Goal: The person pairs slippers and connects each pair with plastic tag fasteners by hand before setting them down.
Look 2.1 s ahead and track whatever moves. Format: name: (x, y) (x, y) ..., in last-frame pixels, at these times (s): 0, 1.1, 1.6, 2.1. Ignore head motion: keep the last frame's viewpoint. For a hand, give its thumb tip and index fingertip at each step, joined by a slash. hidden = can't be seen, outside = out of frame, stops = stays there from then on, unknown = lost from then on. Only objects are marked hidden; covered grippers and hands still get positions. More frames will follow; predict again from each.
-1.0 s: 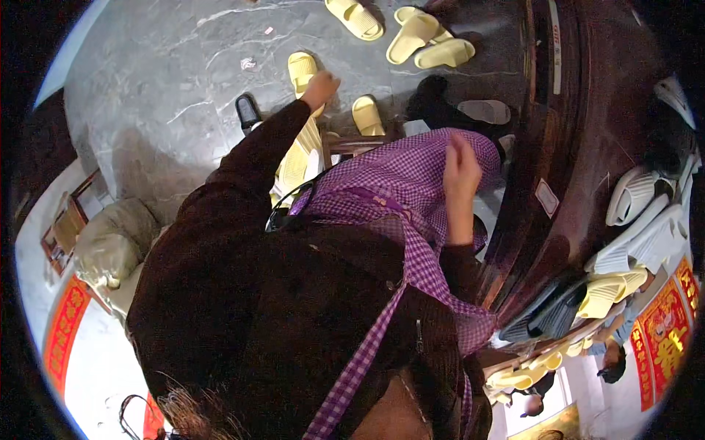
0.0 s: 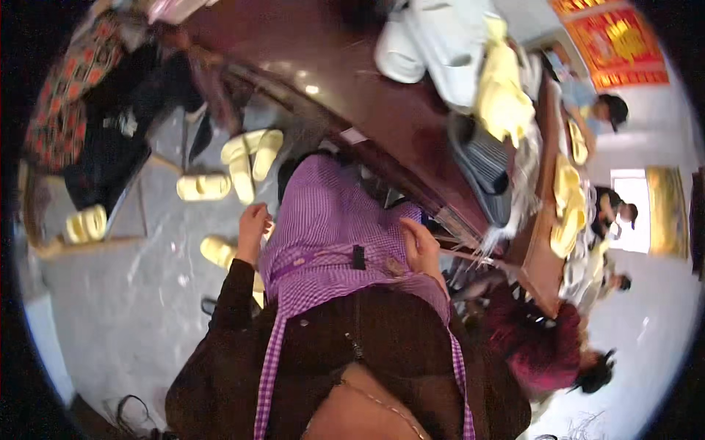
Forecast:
pair of black slippers: (481, 168) hidden (525, 162) (473, 172)
left hand: (265, 208)/(269, 207) (599, 200)/(623, 101) (463, 232)/(491, 188) (432, 195)/(462, 192)
right hand: (410, 230)/(409, 221) (483, 174)/(492, 168) (561, 199)/(560, 181) (509, 185)/(506, 169)

